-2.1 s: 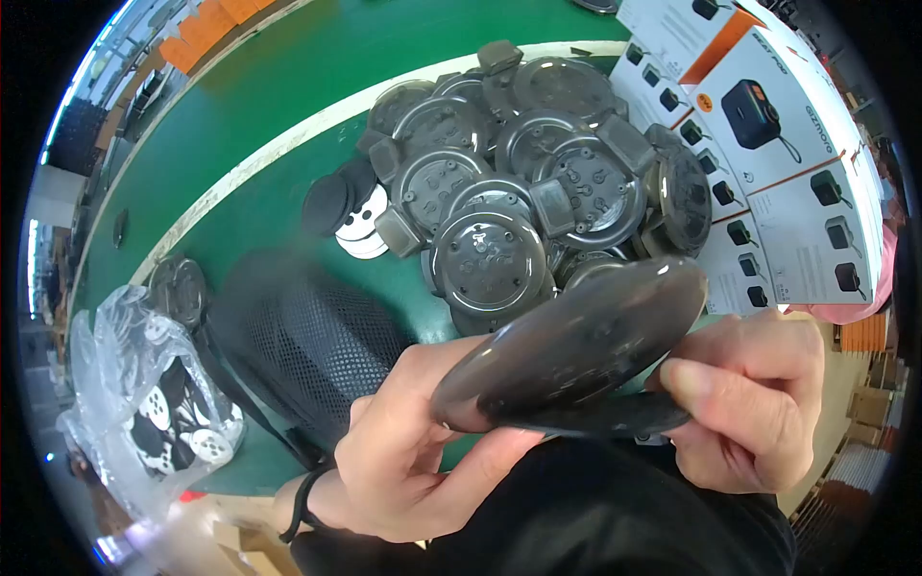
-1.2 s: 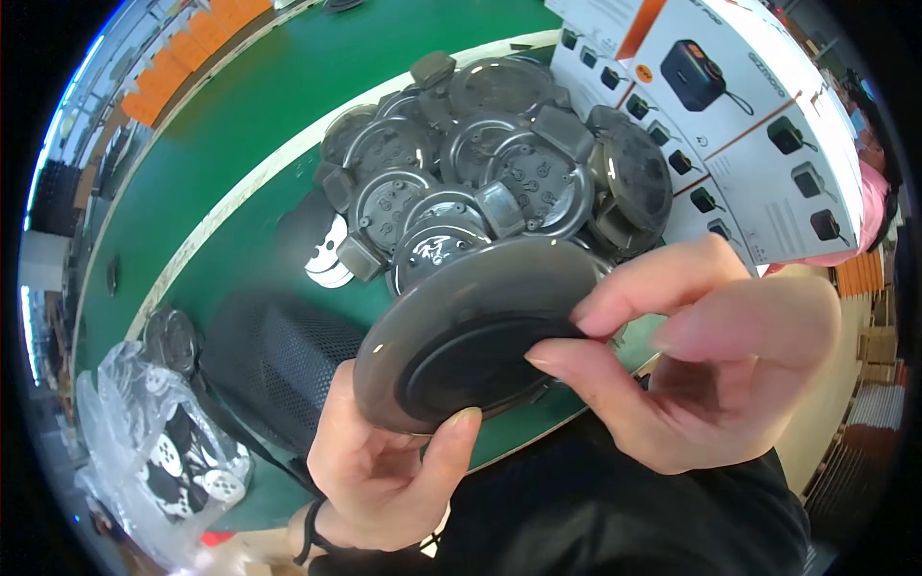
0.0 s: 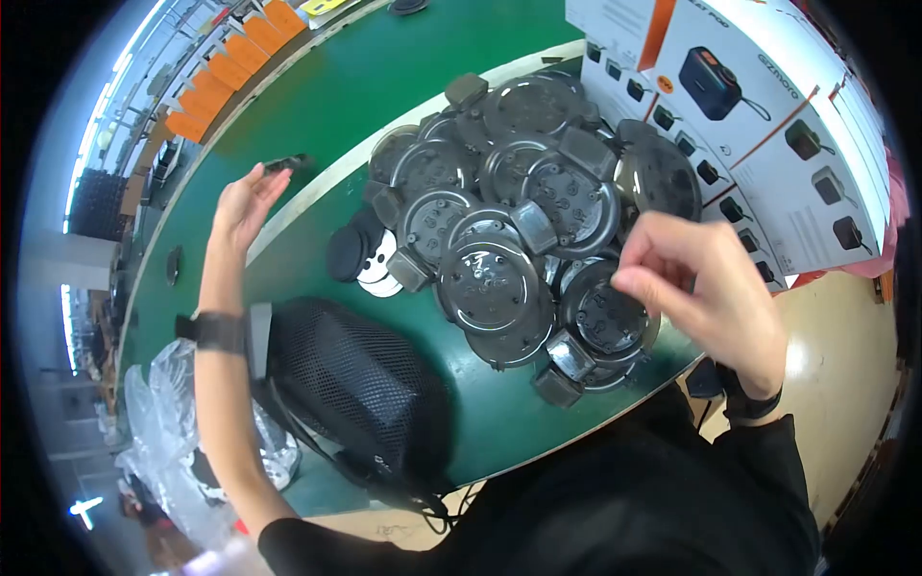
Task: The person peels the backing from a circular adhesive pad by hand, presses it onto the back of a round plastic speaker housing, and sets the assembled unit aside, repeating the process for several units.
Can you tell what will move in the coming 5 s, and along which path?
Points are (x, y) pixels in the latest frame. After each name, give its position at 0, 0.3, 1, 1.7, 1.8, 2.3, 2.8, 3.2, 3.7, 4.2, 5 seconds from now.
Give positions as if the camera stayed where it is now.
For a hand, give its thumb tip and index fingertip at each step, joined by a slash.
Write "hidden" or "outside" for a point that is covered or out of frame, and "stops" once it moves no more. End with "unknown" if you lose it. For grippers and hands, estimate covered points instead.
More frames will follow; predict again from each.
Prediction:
round smoky plastic speaker housing: (285, 164) (303, 120) stops
black round adhesive pad: (285, 161) (301, 120) stops
black round adhesive pad: (346, 253) (345, 251) (429, 342) (502, 348) (500, 352) (528, 364) (534, 382) (528, 385) (545, 372) (557, 363) (591, 371)
white round backing paper with holes: hidden hidden (431, 340) (514, 332) (515, 336) (529, 356) (543, 376) (543, 359) (550, 358) (560, 340) (722, 350)
left hand: (260, 165)/(271, 168) (341, 254)/(318, 206) (420, 340)/(387, 290) (481, 438)/(473, 354) (489, 444)/(481, 363) (512, 442)/(498, 385) (498, 470)/(509, 399) (512, 471)/(503, 426) (519, 443)/(516, 414) (524, 432)/(526, 410) (512, 379)/(510, 392)
right hand: (627, 282)/(646, 276) (561, 364)/(571, 340) (514, 416)/(506, 398) (497, 429)/(503, 425) (500, 429)/(507, 425) (515, 429)/(537, 439) (535, 443)/(546, 446) (527, 462)/(527, 465) (544, 450)/(560, 446) (569, 441)/(583, 442) (725, 360)/(731, 358)

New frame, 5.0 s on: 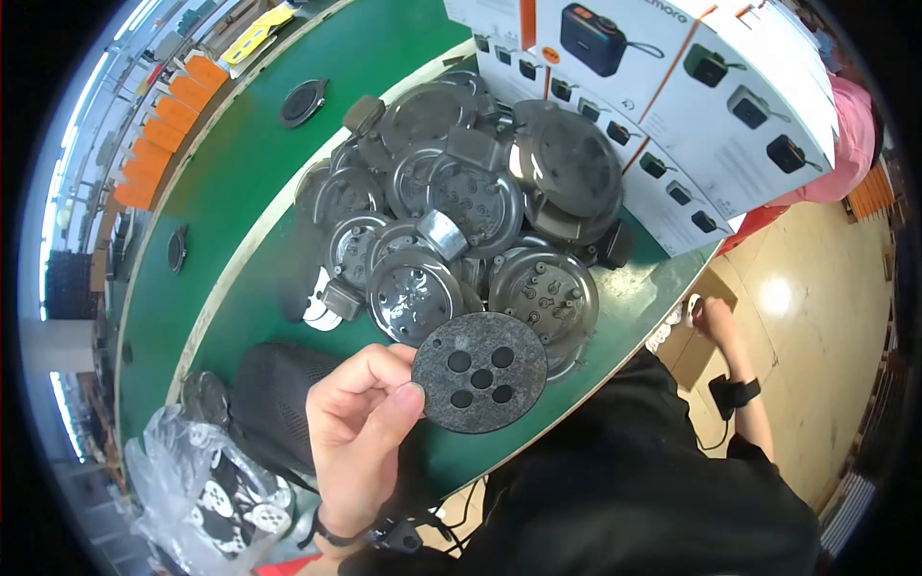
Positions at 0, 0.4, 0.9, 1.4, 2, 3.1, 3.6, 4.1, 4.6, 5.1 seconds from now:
round smoky plastic speaker housing: (413, 297) (413, 297) (412, 296) (406, 317) (446, 387) (480, 470) (490, 468) (448, 385) (458, 411) (489, 466)
black round adhesive pad: (480, 373) (548, 352) (641, 259) (559, 386) (473, 499) hidden hidden (418, 426) (429, 454) hidden
left hand: (414, 391)/(415, 404) (498, 376)/(493, 391) (390, 336)/(358, 257) (369, 334)/(360, 319) (361, 366)/(384, 354) (290, 522)/(312, 468) (356, 534)/(316, 424) (385, 454)/(326, 376) (373, 473)/(349, 382) (295, 505)/(328, 472)
right hand: (698, 317)/(704, 314) (597, 404)/(596, 396) (697, 265)/(700, 251) (590, 363)/(601, 345) (516, 466)/(501, 466) (497, 480)/(479, 529) (511, 467)/(491, 495) (459, 433)/(469, 390) (501, 462)/(491, 456) (521, 534)/(519, 552)

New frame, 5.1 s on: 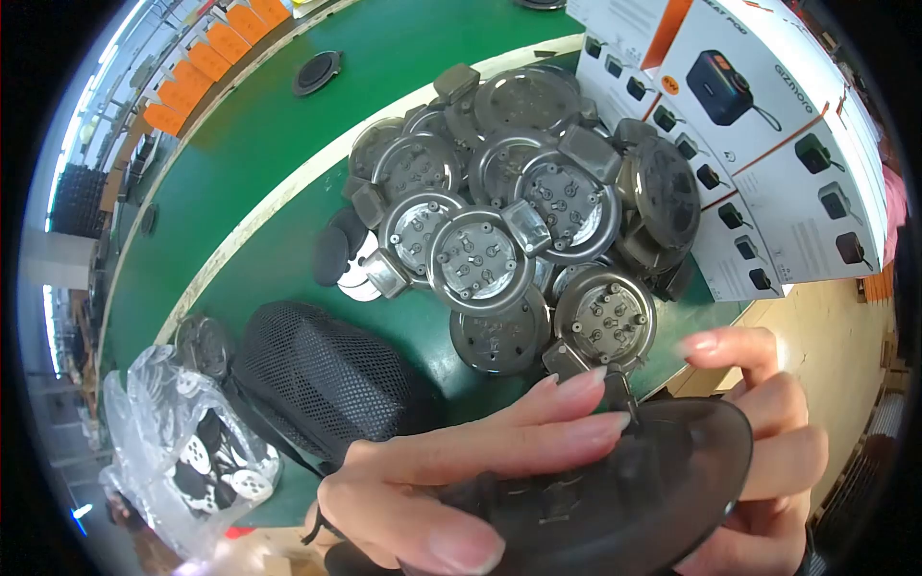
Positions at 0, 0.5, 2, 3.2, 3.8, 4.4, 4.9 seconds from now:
round smoky plastic speaker housing: (605, 490) (615, 494) (605, 490) (501, 395) (599, 529) (549, 508) (508, 438)
black round adhesive pad: hidden hidden hidden (597, 490) hidden hidden (525, 471)
left hand: (408, 551)/(498, 520) (338, 568)/(555, 439) (393, 543)/(424, 545) (430, 508)/(449, 356) outside/(542, 428) outside/(473, 545) (466, 502)/(446, 415)
right hand: (650, 553)/(668, 567) (646, 543)/(686, 514) (650, 525)/(684, 494) (636, 493)/(685, 448) (623, 546)/outside (617, 532)/(612, 571) (577, 475)/(602, 474)

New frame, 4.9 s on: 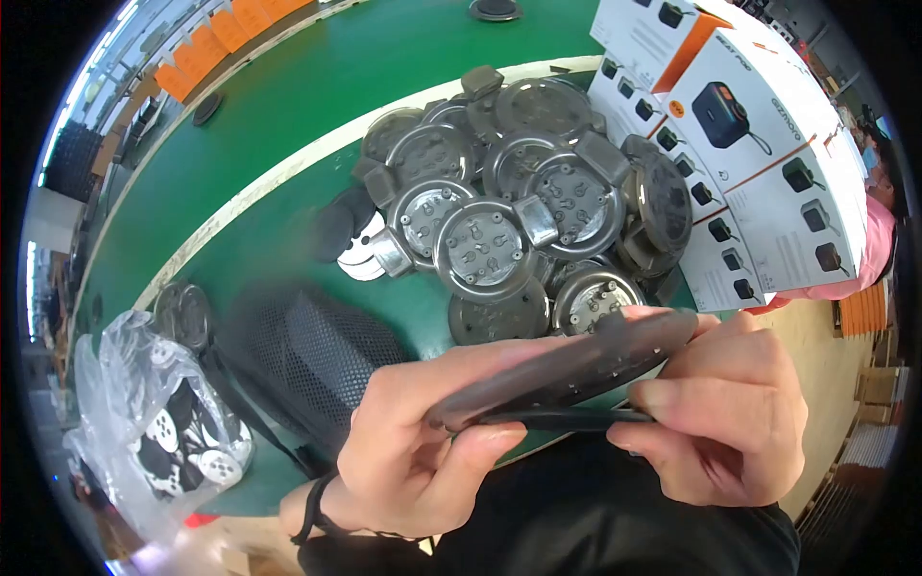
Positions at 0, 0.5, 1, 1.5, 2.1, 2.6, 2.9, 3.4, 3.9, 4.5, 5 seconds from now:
round smoky plastic speaker housing: (562, 370) (567, 361) (609, 452) (628, 490) (616, 478) (574, 383) (548, 356) (518, 342) (526, 352) (536, 359) (548, 367)
black round adhesive pad: (562, 419) (589, 413) (590, 535) hidden hidden (574, 448) (557, 419) (542, 383) (564, 449) (558, 402) (552, 404)
left hand: (510, 448)/(504, 345) (545, 489)/(492, 314) (536, 554)/(535, 436) (608, 567)/(542, 515) (507, 552)/(521, 469) (517, 441)/(523, 352) (500, 453)/(435, 336) (504, 454)/(427, 298) (503, 469)/(425, 333) (510, 505)/(437, 347) (497, 451)/(412, 330)
right hand: (605, 429)/(646, 405) (642, 408)/(676, 393) (646, 529)/(682, 510) (670, 510)/(714, 500) (644, 474)/(676, 505) (635, 454)/(654, 463) (613, 416)/(637, 397) (612, 388)/(746, 349) (610, 469)/(644, 507) (609, 403)/(729, 456) (605, 405)/(679, 432)

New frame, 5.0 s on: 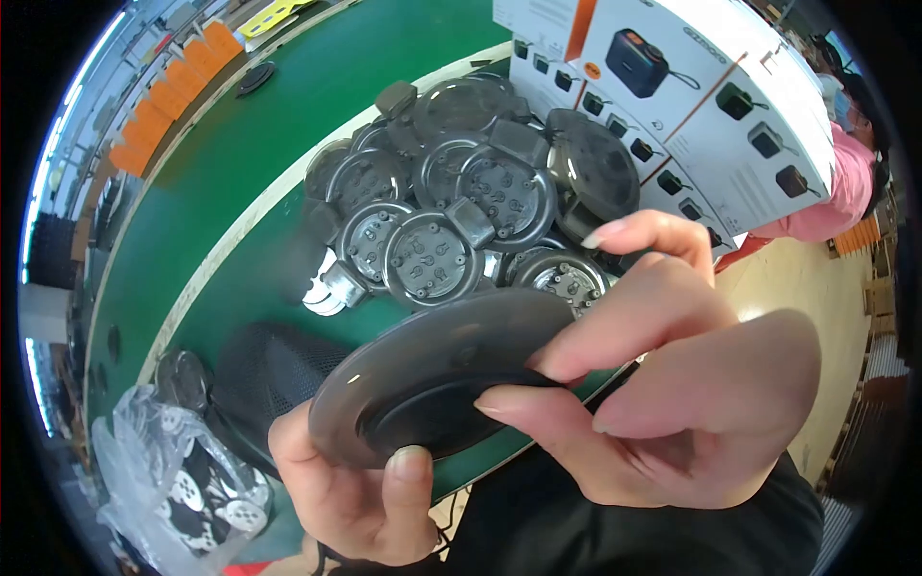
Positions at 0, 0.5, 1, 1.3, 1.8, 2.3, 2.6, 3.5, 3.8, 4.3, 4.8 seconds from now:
round smoky plastic speaker housing: (444, 377) (453, 382) (446, 393) (478, 374) (433, 378) (267, 414) (258, 129) (201, 63) stops
black round adhesive pad: (454, 413) (454, 415) (459, 422) (481, 397) (427, 393) (266, 412) (254, 126) (200, 62) stops
black round adhesive pad: (288, 277) (288, 277) (288, 277) (288, 277) (288, 277) (288, 277) (288, 277) (239, 297) (212, 383) (340, 397) (382, 378)
white round backing paper with holes: hidden hidden hidden hidden hidden hidden hidden hidden (226, 376) (348, 357) (385, 350)
left hand: (418, 462)/(326, 363) (433, 471)/(340, 391) (440, 477)/(347, 382) (427, 452)/(358, 368) (315, 421)/(328, 313) (329, 348)/(301, 256) (253, 339)/(205, 278) (240, 362)/(233, 354) (334, 465)/(171, 364) (373, 483)/(315, 408) (399, 471)/(370, 408)
right hand: (531, 402)/(593, 431) (560, 396)/(630, 426) (545, 413)/(612, 401) (540, 356)/(576, 296) (500, 167)/(487, 239) (388, 277)/(408, 278) (312, 101)/(330, 105) (250, 291)/(240, 275) (266, 465)/(264, 440) (358, 512)/(357, 516) (408, 481)/(384, 468)

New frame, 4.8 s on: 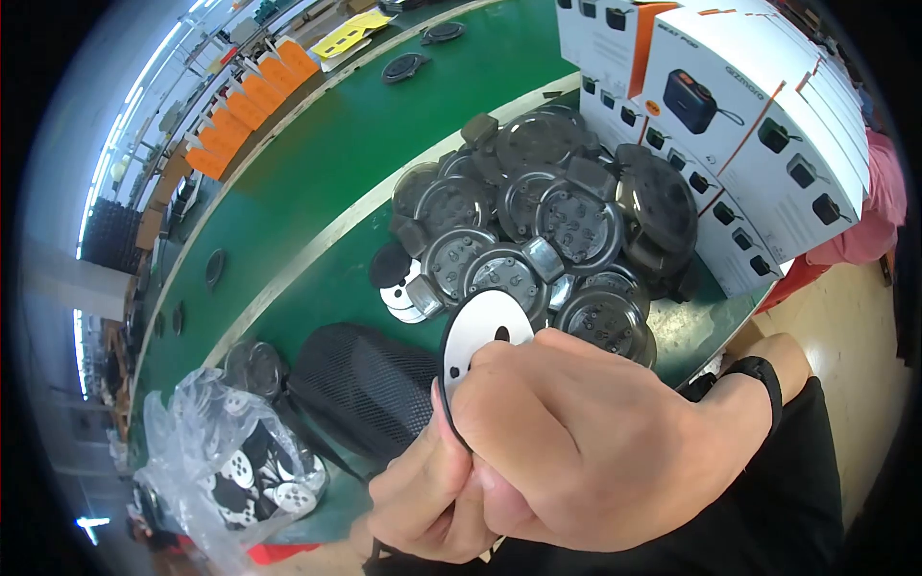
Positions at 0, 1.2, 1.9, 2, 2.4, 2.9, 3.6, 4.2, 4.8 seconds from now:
round smoky plastic speaker housing: (602, 327) (602, 327) (602, 327) (602, 327) (602, 327) (602, 327) (602, 327) (584, 301) (589, 343)
black round adhesive pad: (481, 363) (580, 366) (624, 368) (623, 369) (639, 364) (664, 363) (669, 377) (733, 351) (629, 482)
white round backing paper with holes: (484, 343) (577, 347) (618, 355) (618, 354) (631, 349) (758, 354) hidden hidden hidden
left hand: (476, 448)/(463, 392) (549, 443)/(549, 385) (592, 434)/(599, 396) (589, 437)/(596, 400) (602, 433)/(607, 391) (579, 376)/(592, 378) (631, 383)/(638, 401) (571, 329)/(570, 280) (538, 358)/(530, 286)
right hand: (492, 444)/(482, 423) (588, 432)/(600, 432) (627, 433)/(642, 422) (628, 435)/(639, 423) (632, 419)/(643, 412) (777, 356)/(778, 361) (713, 389)/(713, 372) (750, 336)/(758, 324) (663, 443)/(666, 427)

